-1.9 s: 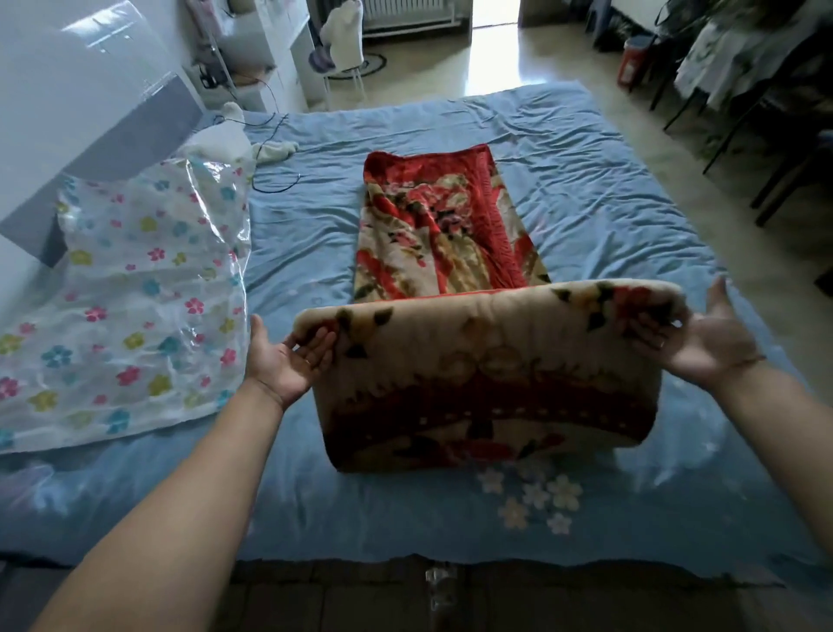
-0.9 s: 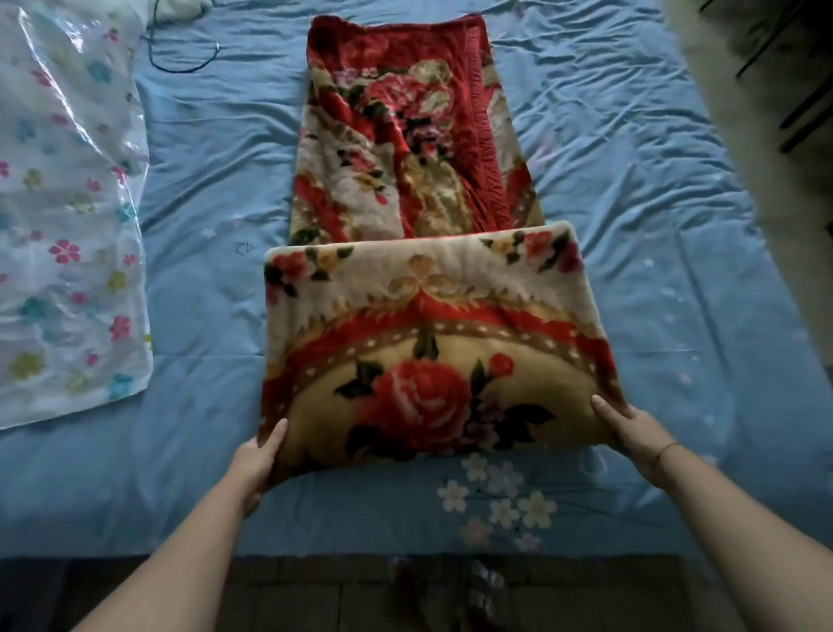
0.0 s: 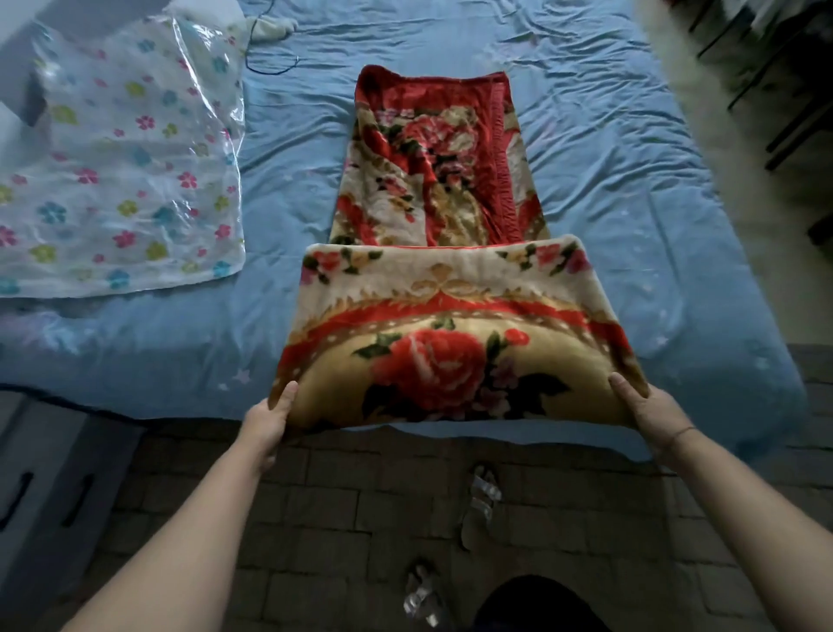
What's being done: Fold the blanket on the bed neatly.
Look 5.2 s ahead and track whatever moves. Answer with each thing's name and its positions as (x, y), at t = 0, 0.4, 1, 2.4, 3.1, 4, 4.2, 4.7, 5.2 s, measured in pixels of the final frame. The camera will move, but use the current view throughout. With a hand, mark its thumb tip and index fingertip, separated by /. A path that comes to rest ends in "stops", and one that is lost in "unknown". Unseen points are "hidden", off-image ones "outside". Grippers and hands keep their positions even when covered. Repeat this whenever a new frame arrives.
red and gold floral blanket: (445, 274) (438, 359) (427, 249) (429, 203) (427, 208) (435, 313) (438, 330) (430, 213) (425, 160)
left hand: (295, 381)/(299, 395) (260, 488)/(267, 490) (230, 233)/(244, 247) (416, 240)/(404, 226) (330, 289)/(326, 297) (308, 419)/(297, 431) (301, 451)/(295, 459) (260, 192)/(263, 202) (392, 158)/(374, 133)
right hand: (606, 365)/(602, 381) (631, 487)/(621, 495) (650, 224)/(621, 245) (463, 228)/(494, 214) (513, 262)/(535, 281) (566, 393)/(583, 408) (574, 419)/(590, 436) (579, 140)/(558, 182) (447, 161)/(471, 139)

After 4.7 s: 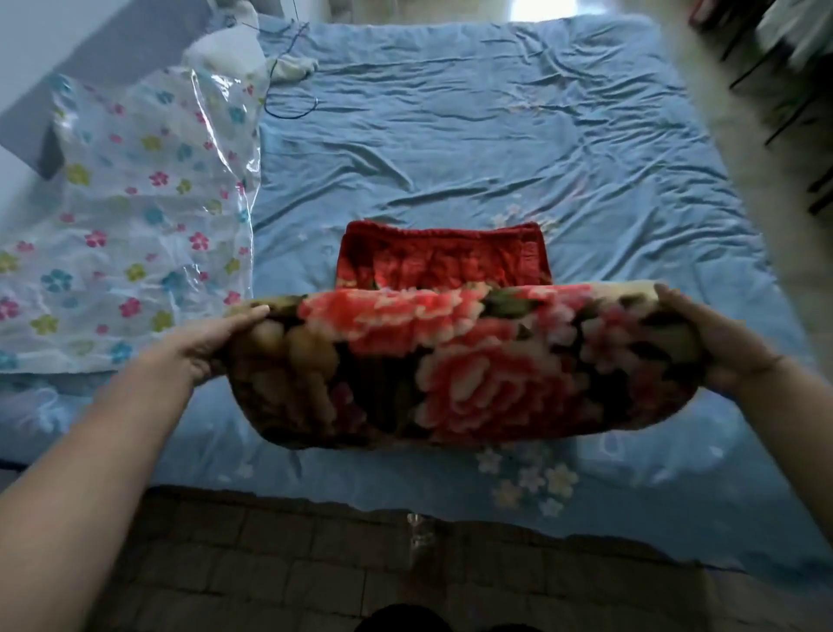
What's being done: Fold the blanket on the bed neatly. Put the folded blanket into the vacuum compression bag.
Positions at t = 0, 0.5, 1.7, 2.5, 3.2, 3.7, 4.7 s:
red and gold floral blanket: (462, 345) (454, 269) (446, 278) (447, 332) (467, 363) (492, 380) (440, 323)
flower-print vacuum bag: (143, 235) (143, 235) (143, 235) (143, 235) (143, 235) (143, 235) (170, 255)
left hand: (268, 309)/(272, 313) (414, 239)/(395, 208) (362, 289)/(310, 324) (396, 336)/(400, 372) (428, 351)/(398, 322) (351, 333)/(335, 309) (145, 353)/(138, 327)
right hand: (648, 283)/(616, 319) (476, 244)/(502, 217) (539, 300)/(550, 316) (508, 421)/(516, 429) (492, 356)/(514, 317) (479, 319)/(499, 305) (252, 316)/(251, 318)

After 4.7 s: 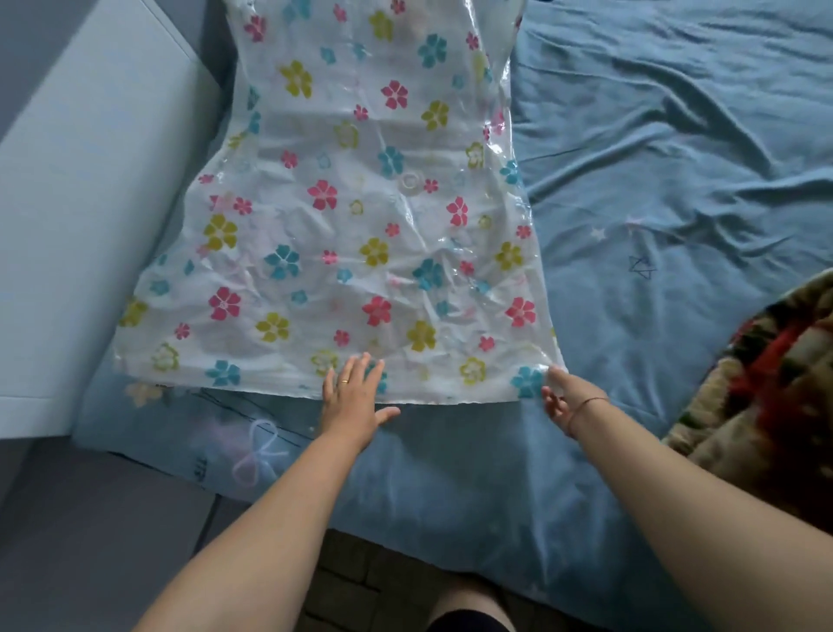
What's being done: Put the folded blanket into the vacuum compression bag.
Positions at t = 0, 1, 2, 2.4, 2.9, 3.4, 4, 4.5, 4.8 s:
red and gold floral blanket: (774, 397) (774, 397) (774, 397) (774, 397) (774, 397) outside (782, 452) (805, 457) (806, 476)
flower-print vacuum bag: (358, 208) (470, 213) (455, 164) (471, 172) (561, 83) (580, 128) (624, 140) (625, 135) (623, 143)
left hand: (396, 401)/(377, 353) (526, 368)/(514, 328) (523, 296)/(526, 313) (609, 83)/(579, 124) outside outside/(806, 59) outside/(795, 96) (819, 103)/(768, 114) (812, 123)/(759, 129)
right hand: (544, 369)/(546, 374) (561, 361)/(547, 353) (540, 346)/(543, 347) (568, 342)/(591, 342) (704, 312)/(727, 315) outside (813, 323)/(781, 313) outside/(792, 351) (832, 350)/(771, 356)

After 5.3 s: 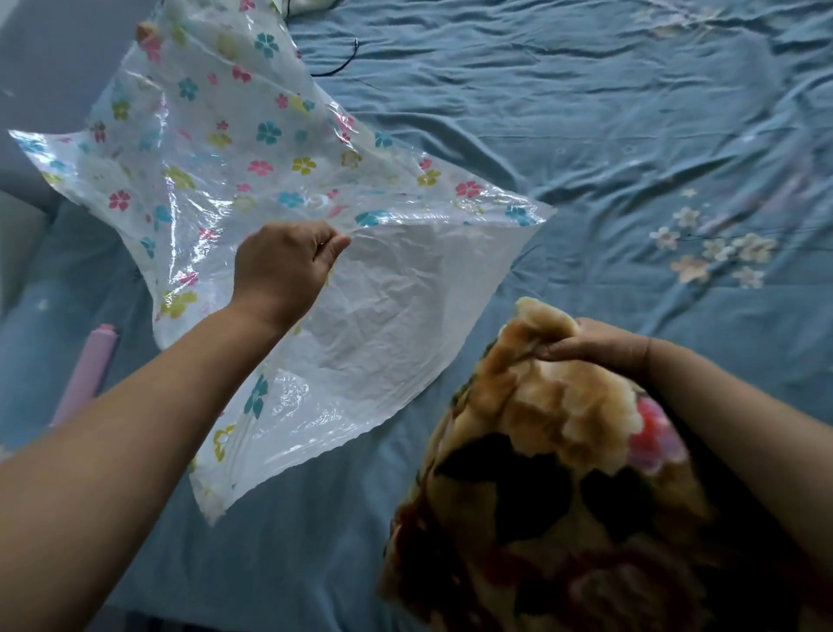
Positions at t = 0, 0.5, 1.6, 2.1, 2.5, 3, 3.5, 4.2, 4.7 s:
red and gold floral blanket: (573, 495) (535, 485) (536, 441) (544, 446) (544, 446) (544, 446) (544, 446) (544, 446) (546, 467)
flower-print vacuum bag: (286, 235) (208, 259) (274, 270) (295, 303) (308, 284) (303, 294) (376, 264) (437, 271) (439, 296)
left hand: (348, 229)/(333, 241) (331, 285)/(318, 318) (474, 338)/(462, 359) (497, 418)/(487, 393) (491, 412)/(486, 413) (499, 400)/(495, 404) (605, 396)/(605, 406) (508, 493)/(512, 502) (515, 520)/(521, 496)
right hand: (542, 365)/(521, 351) (527, 238)/(499, 228) (602, 277)/(530, 300) (594, 271)/(514, 285) (567, 292)/(539, 293) (564, 280)/(568, 276) (723, 269)/(720, 277) (739, 373)/(748, 332) (646, 461)/(601, 434)

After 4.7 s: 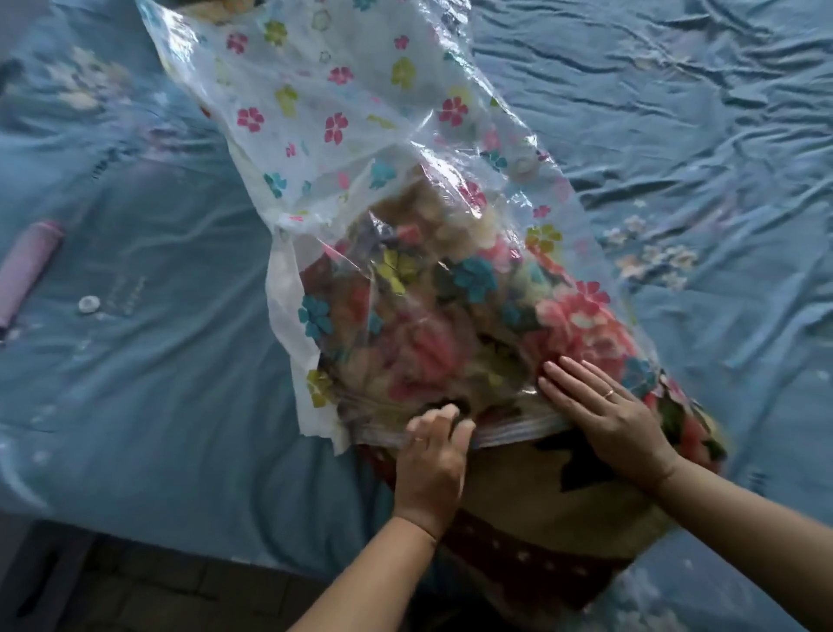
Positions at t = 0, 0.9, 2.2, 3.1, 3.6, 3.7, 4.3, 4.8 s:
red and gold floral blanket: (495, 391) (478, 400) (557, 435) (650, 408) (673, 542) (681, 587) (711, 539) (709, 513)
flower-print vacuum bag: (423, 235) (374, 246) (525, 186) (652, 121) (677, 232) (696, 249) (757, 276) (748, 288)
left hand: (458, 442)/(467, 420) (407, 473)/(351, 451) (498, 328)/(439, 347) (559, 223)/(549, 193) (585, 485)/(602, 455) (595, 523)/(606, 500) (633, 498)/(634, 464) (623, 437)/(606, 394)
right hand: (575, 397)/(542, 374) (481, 511)/(502, 450) (529, 556)/(550, 373) (661, 285)/(702, 216) (740, 462)/(682, 432) (748, 516)/(685, 478) (697, 511)/(684, 449) (766, 476)/(741, 434)

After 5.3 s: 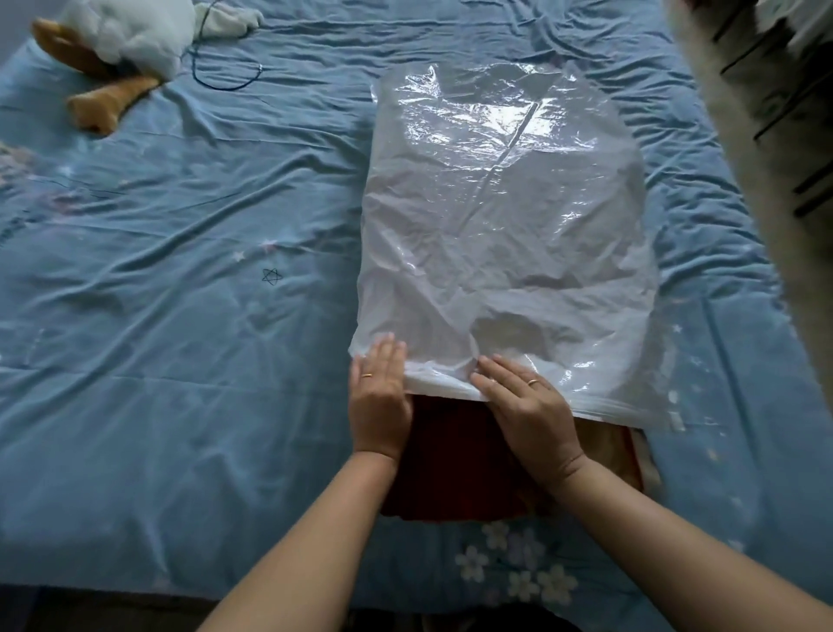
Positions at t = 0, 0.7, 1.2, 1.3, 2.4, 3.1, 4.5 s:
red and gold floral blanket: (501, 430) (504, 513) (516, 474) (522, 477) (491, 538) (447, 419) (37, 442)
flower-print vacuum bag: (510, 241) (479, 278) (482, 272) (478, 274) (441, 290) (365, 317) outside
left hand: (391, 376)/(399, 346) (363, 520)/(371, 468) (454, 459)/(471, 421) (483, 453)/(496, 425) (468, 558)/(418, 478) (417, 510)/(408, 443) outside/(9, 442)
right hand: (491, 385)/(479, 372) (517, 479)/(490, 461) (532, 443)/(519, 408) (554, 429)/(539, 396) (534, 502)/(568, 435) (537, 441)/(546, 419) outside/(37, 528)

